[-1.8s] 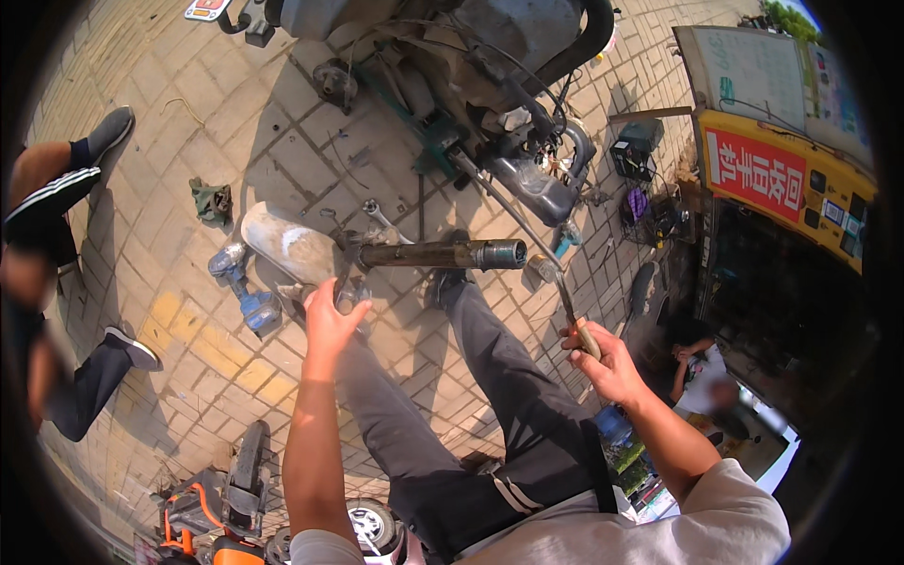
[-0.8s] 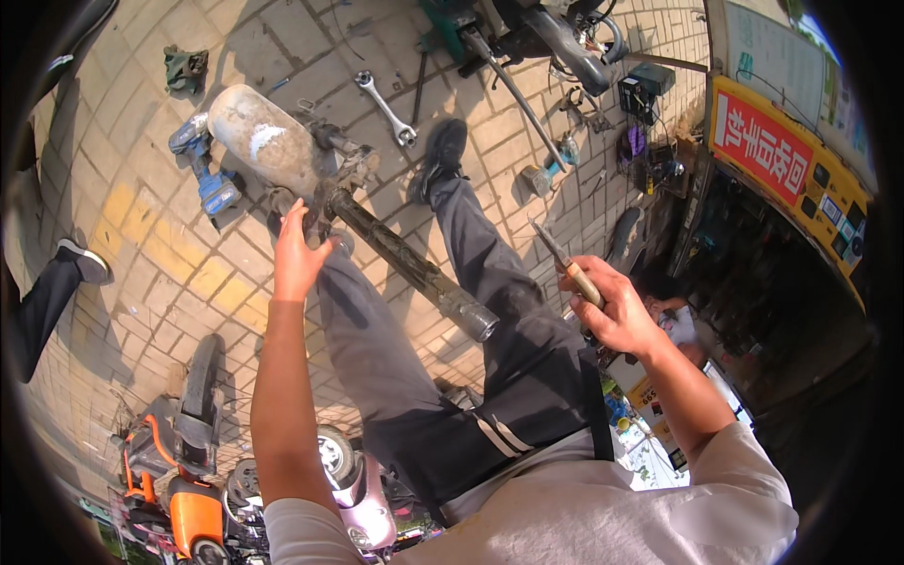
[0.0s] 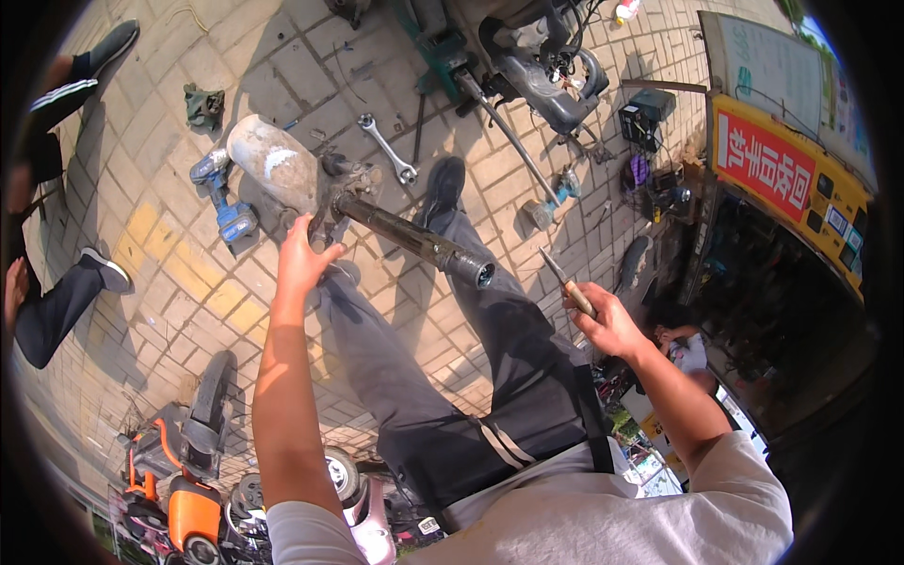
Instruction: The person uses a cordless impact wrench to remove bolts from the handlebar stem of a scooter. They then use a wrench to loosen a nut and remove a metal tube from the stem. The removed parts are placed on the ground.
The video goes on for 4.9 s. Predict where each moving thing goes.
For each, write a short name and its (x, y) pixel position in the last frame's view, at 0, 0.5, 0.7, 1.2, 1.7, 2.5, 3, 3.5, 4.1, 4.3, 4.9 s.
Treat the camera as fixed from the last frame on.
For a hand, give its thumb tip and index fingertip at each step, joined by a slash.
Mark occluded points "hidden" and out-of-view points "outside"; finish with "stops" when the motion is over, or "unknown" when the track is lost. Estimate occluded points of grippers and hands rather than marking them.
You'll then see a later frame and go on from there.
scooter front fork with grey fender: (339, 202) (337, 181) (324, 202) (350, 314) (571, 374) (636, 313) (639, 380) (617, 393) (591, 403) (582, 399) (570, 384)
orange-handled needle-nose pliers: (568, 285) (571, 346) (536, 395) (516, 435) (520, 447) (520, 446) (538, 454) (540, 465) (544, 440) (538, 434) (525, 402)
left hand: (341, 249)/(310, 215) (334, 231)/(307, 188) (317, 259)/(289, 213) (344, 385)/(296, 339) (547, 410)/(536, 402) (633, 323)/(641, 302) (633, 385)/(638, 381) (616, 401)/(622, 390) (590, 407)/(596, 399) (580, 402)/(586, 395) (569, 384)/(576, 379)
right hand: (578, 314)/(569, 305) (570, 378)/(566, 371) (532, 416)/(530, 414) (507, 446)/(503, 446) (511, 448)/(504, 446) (517, 442)/(507, 439) (536, 451)/(532, 448) (537, 461)/(535, 460) (542, 437)/(539, 436) (535, 432)/(532, 431) (522, 399)/(518, 398)

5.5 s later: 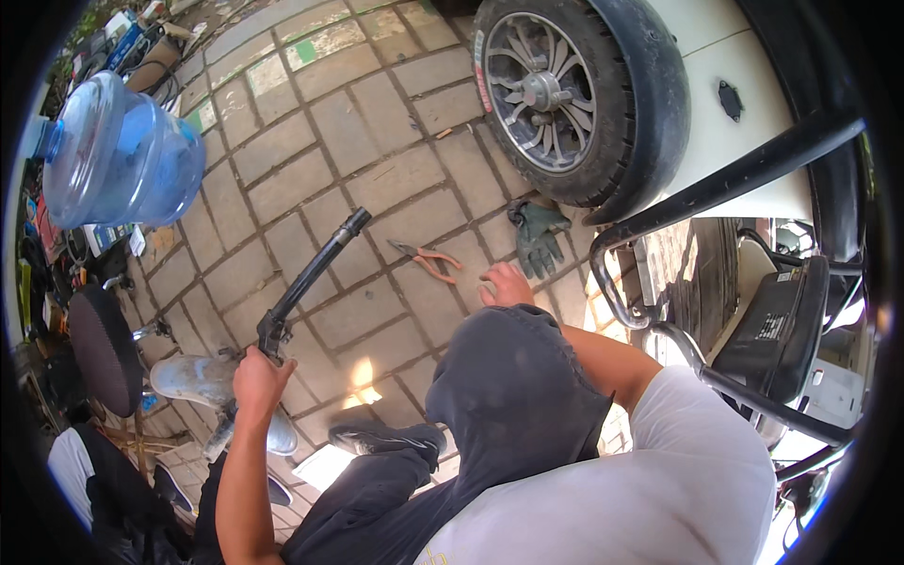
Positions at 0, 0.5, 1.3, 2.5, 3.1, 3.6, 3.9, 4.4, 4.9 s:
dark green work glove: (537, 234) (538, 231) (526, 236) (394, 184) (298, 285) (308, 278) (311, 283) (318, 263) (356, 224)
left hand: (290, 363)/(260, 358) (287, 365)/(257, 359) (279, 358)/(252, 351) (272, 378)/(250, 370) (290, 371)/(267, 359) stops
right hand: (487, 289)/(489, 277) (544, 240)/(549, 236) (533, 231)/(536, 226) (396, 165)/(392, 160) (305, 285)/(304, 278) (312, 281)/(304, 273) (307, 288)/(305, 278) (328, 262)/(330, 255) (370, 226)/(369, 217)

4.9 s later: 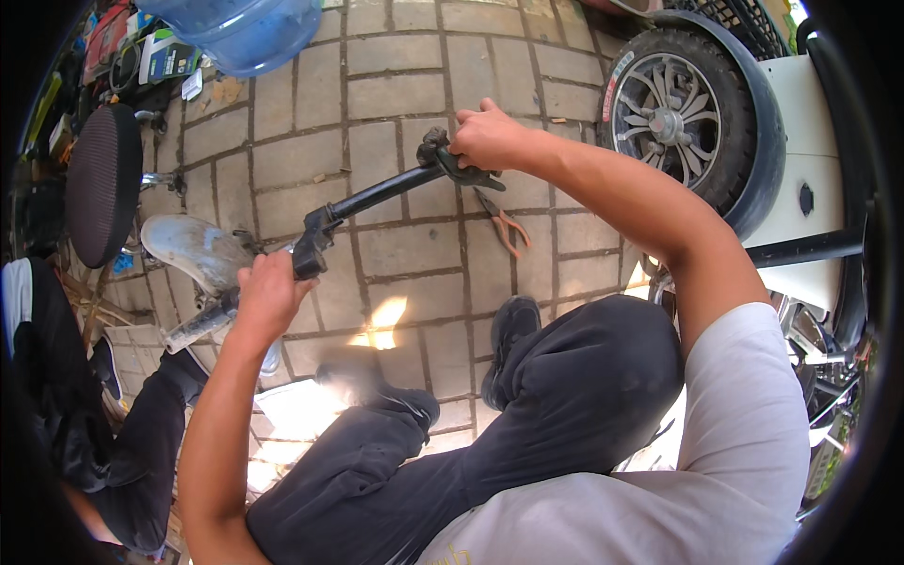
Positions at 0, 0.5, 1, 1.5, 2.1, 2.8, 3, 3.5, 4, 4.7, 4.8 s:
scooter front fork with grey fender: (316, 232) (317, 230) (317, 228) (319, 231) (319, 230) (308, 215) (308, 216) (308, 219) (310, 223) (315, 227) (315, 229)
dark green work glove: (455, 160) (478, 153) (437, 151) (433, 168) (460, 157) (447, 174) (415, 161) (456, 147) (497, 131) (432, 137) (443, 139)
left hand: (311, 285)/(288, 269) (309, 285)/(289, 268) (310, 284)/(289, 267) (308, 286)/(289, 268) (307, 288)/(288, 270) (288, 256)/(271, 245) (289, 261)/(271, 247) (285, 271)/(271, 248) (290, 276)/(274, 254) (297, 282)/(282, 263) (299, 286)/(285, 266)
right hand: (464, 168)/(466, 160) (493, 153)/(496, 148) (467, 155)/(471, 153) (452, 175)/(450, 168) (477, 163)/(477, 159) (457, 166)/(456, 179) (428, 158)/(426, 169) (471, 140)/(467, 148) (512, 123)/(508, 128) (441, 137)/(444, 128) (448, 135)/(453, 128)

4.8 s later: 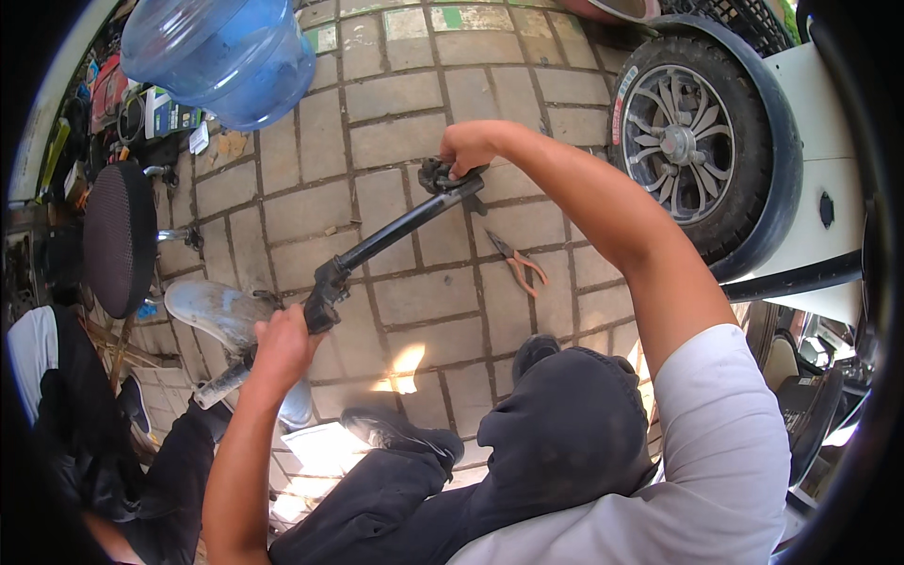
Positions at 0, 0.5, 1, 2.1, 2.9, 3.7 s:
scooter front fork with grey fender: (329, 282) (329, 281) (326, 279) (326, 275) (318, 267) (323, 276)
dark green work glove: (449, 181) (491, 188) (422, 194) (496, 168) (468, 185) (517, 131)
left hand: (318, 338)/(302, 320) (318, 335)/(300, 318) (315, 331)/(298, 313) (309, 327)/(292, 311) (298, 310)/(282, 295) (310, 329)/(293, 311)
right hand: (454, 177)/(458, 169) (494, 165)/(499, 169) (445, 187)/(442, 190) (512, 166)/(505, 170) (457, 191)/(464, 193) (520, 130)/(525, 130)

